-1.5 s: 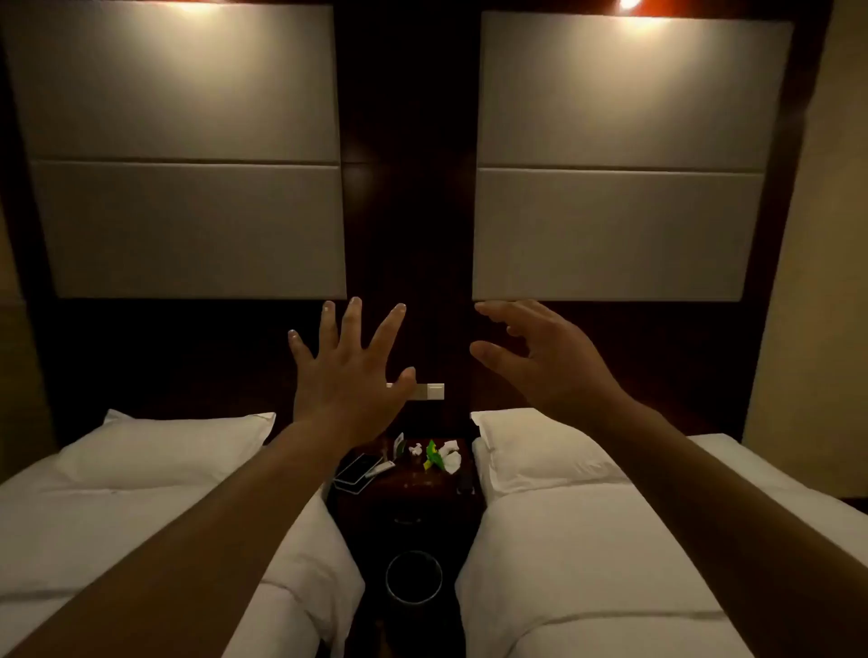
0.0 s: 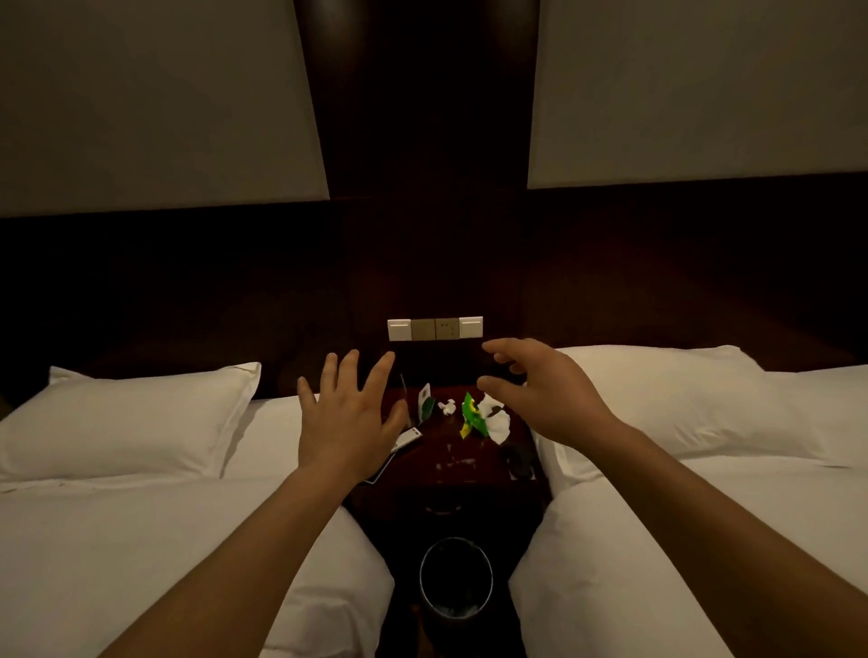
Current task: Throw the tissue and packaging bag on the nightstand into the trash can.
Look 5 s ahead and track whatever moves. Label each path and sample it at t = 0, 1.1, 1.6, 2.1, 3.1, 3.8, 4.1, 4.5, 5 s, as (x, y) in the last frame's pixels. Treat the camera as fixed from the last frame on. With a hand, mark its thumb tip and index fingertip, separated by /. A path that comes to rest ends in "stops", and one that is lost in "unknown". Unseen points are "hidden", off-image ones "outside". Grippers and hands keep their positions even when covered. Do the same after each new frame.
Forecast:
white tissue: (498, 427) (498, 427) (498, 427) (494, 427) (451, 470) (444, 550) stops
left hand: (401, 398)/(386, 350) (407, 461)/(405, 445) (418, 468)/(415, 464) (419, 470)/(419, 458) stops
right hand: (481, 376)/(483, 336) (446, 429)/(447, 422) (464, 446)/(465, 438) (497, 431)/(499, 423) (454, 474)/(456, 473) (458, 553)/(452, 548) (470, 454)/(468, 446) (468, 426)/(478, 421) (465, 439)/(470, 435)

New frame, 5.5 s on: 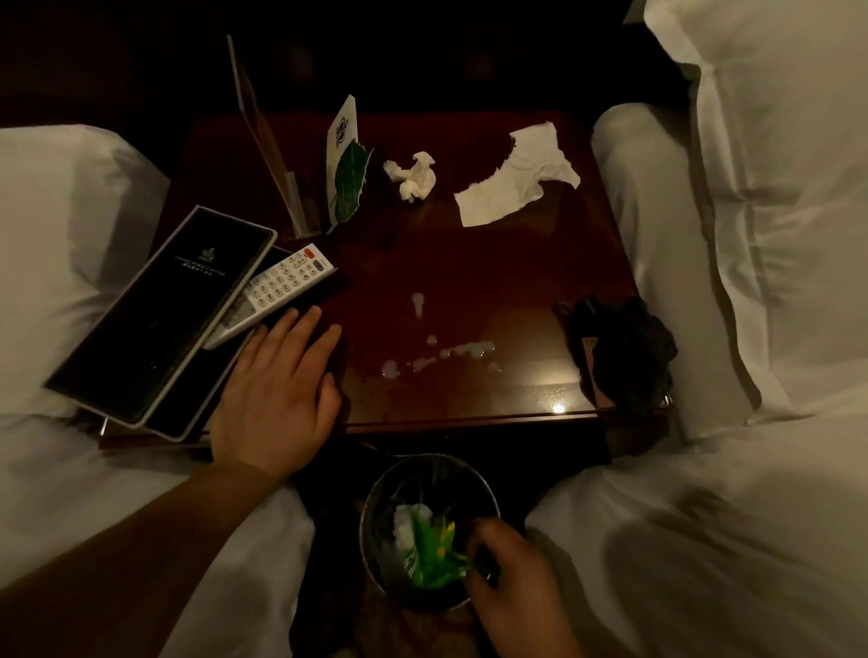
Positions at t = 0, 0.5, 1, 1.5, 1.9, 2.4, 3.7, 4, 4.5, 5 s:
green and yellow packaging bag: (434, 549) (436, 503) (383, 512) stops
flat torn white tissue: (519, 176) (519, 176) (519, 176) (511, 176) (484, 218) (429, 550) (421, 520) stops
small crumpled tissue: (411, 176) (411, 176) (411, 176) (411, 176) (411, 176) (411, 176) (409, 177) (406, 188) (423, 319) (421, 519)
right hand: (472, 576)/(467, 562) (471, 562)/(452, 516) (484, 342)/(481, 314) (502, 199)/(535, 184) (508, 219)/(510, 226) (461, 525)/(441, 533) (422, 204)/(423, 158) (414, 203)/(409, 168) (430, 337)/(430, 327) (438, 528)/(419, 505)

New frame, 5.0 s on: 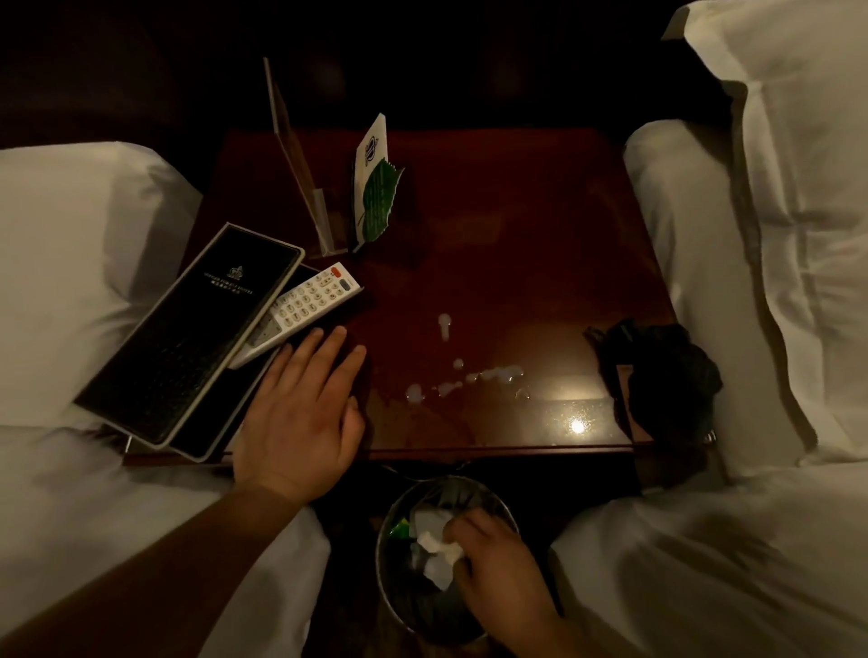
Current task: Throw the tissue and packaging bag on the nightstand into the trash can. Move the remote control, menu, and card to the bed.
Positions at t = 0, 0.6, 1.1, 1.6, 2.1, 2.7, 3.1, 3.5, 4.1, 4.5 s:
small crumpled tissue: (441, 548) (473, 549) (447, 547) (406, 543) hidden hidden hidden hidden hidden hidden
black menu folder with white remote: (198, 336) (198, 336) (198, 336) (198, 336) (216, 334) (204, 367) outside outside hidden hidden
white card with green leaf: (376, 185) (376, 185) (376, 185) (376, 185) (372, 184) (402, 196) (280, 72) outside hidden outside
left hand: (351, 400)/(353, 350) (352, 400)/(353, 353) (362, 397)/(355, 336) (261, 381)/(187, 294) (227, 384)/(159, 351) (229, 406)/(203, 381) outside outside unknown
right hand: (458, 558)/(439, 533) (477, 560)/(455, 522) (426, 446)/(409, 403) (387, 316)/(400, 277) (385, 201)/(402, 201) (435, 219)/(427, 221) (355, 125)/(329, 114) outside unknown

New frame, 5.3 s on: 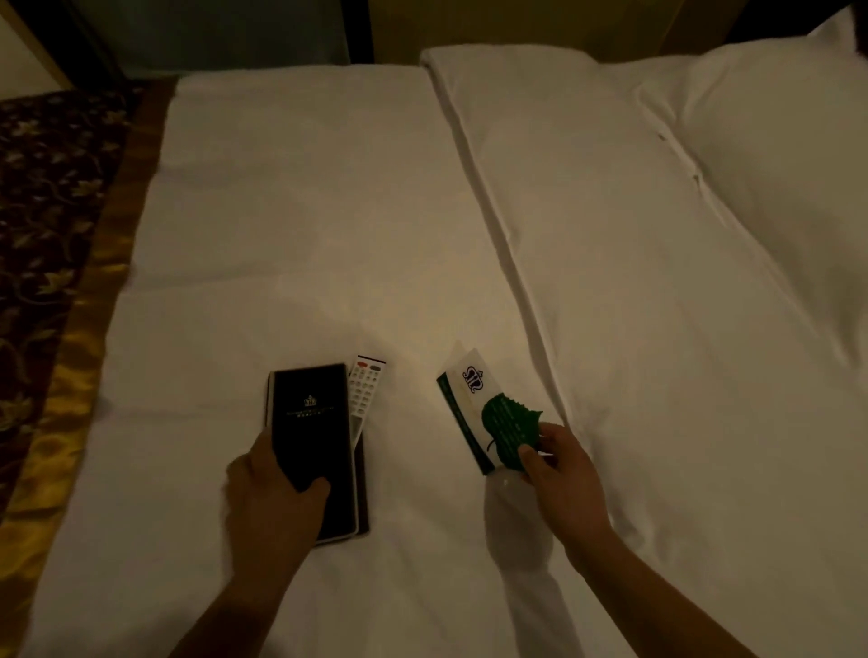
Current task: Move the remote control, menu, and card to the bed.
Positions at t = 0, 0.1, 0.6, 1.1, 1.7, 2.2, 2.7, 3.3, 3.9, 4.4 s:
acrylic advertisement stand: outside outside outside outside outside outside outside outside outside (648, 570)
left hand: (323, 481)/(273, 435) (339, 473)/(292, 417) (483, 488)/(448, 405) (719, 652)/(668, 520) outside outside outside outside outside (656, 652)/(672, 642)
right hand: (526, 445)/(529, 426) (532, 445)/(543, 415) (601, 491)/(611, 462) outside outside outside outside outside outside outside/(769, 626)

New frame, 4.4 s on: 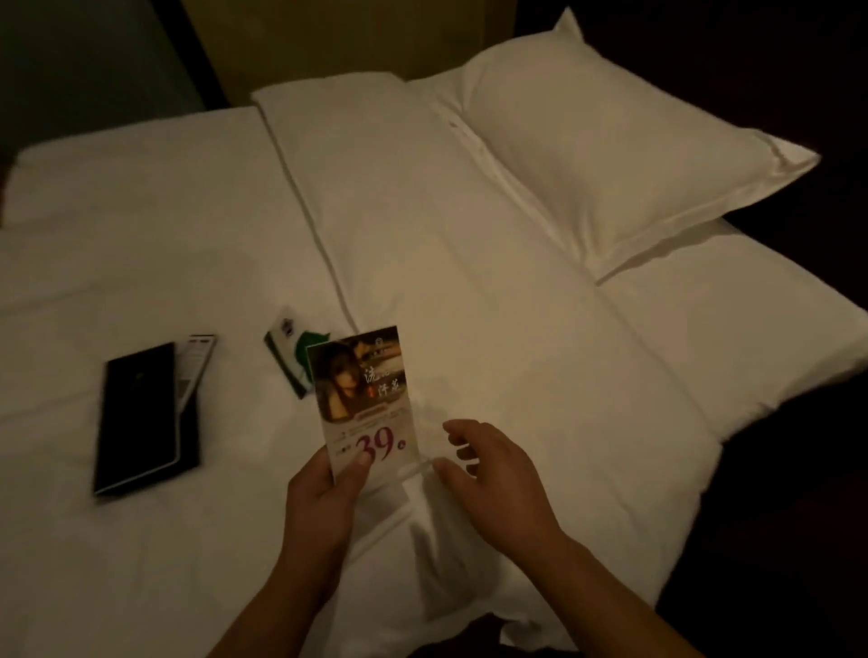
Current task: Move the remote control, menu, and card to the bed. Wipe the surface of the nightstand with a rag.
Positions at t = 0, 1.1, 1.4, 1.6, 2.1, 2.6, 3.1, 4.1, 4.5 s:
acrylic advertisement stand: (365, 407) (234, 387) (229, 379) (229, 379) (229, 379) hidden hidden hidden hidden
left hand: (361, 455)/(370, 444) (229, 416)/(204, 384) (280, 410)/(252, 369) (298, 380)/(278, 335) (405, 365)/(387, 303) (643, 442)/(611, 359) outside outside outside
right hand: (435, 456)/(442, 417) (359, 451)/(370, 412) (360, 427)/(372, 397) (365, 395)/(382, 364) (458, 398)/(475, 354) (673, 471)/(700, 424) outside outside outside

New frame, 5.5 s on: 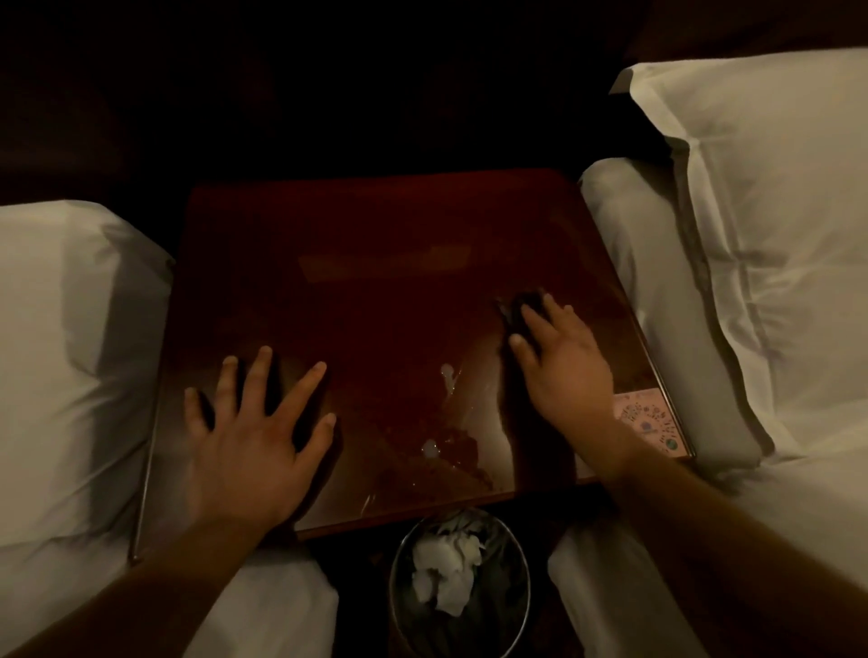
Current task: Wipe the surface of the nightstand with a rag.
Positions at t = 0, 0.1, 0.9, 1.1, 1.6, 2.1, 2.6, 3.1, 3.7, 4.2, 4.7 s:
black rag: (529, 319) (492, 374) (484, 309) (419, 403) (441, 366) (392, 396) (381, 300) (487, 356) (493, 395) (117, 497) (92, 563)
left hand: (326, 413)/(314, 362) (326, 413)/(315, 363) (326, 415)/(314, 364) (326, 414)/(315, 364) (304, 412)/(303, 371) (304, 414)/(303, 370) (300, 412)/(283, 368) (295, 412)/(287, 368) (280, 410)/(283, 383) (188, 458)/(161, 416) (150, 513)/(133, 458)
right hand: (517, 334)/(526, 302) (483, 413)/(487, 373) (486, 329)/(487, 307) (436, 448)/(423, 425) (462, 358)/(451, 340) (419, 417)/(411, 380) (405, 319)/(423, 285) (507, 372)/(528, 349) (516, 404)/(534, 386) (237, 464)/(218, 423) (228, 506)/(232, 457)

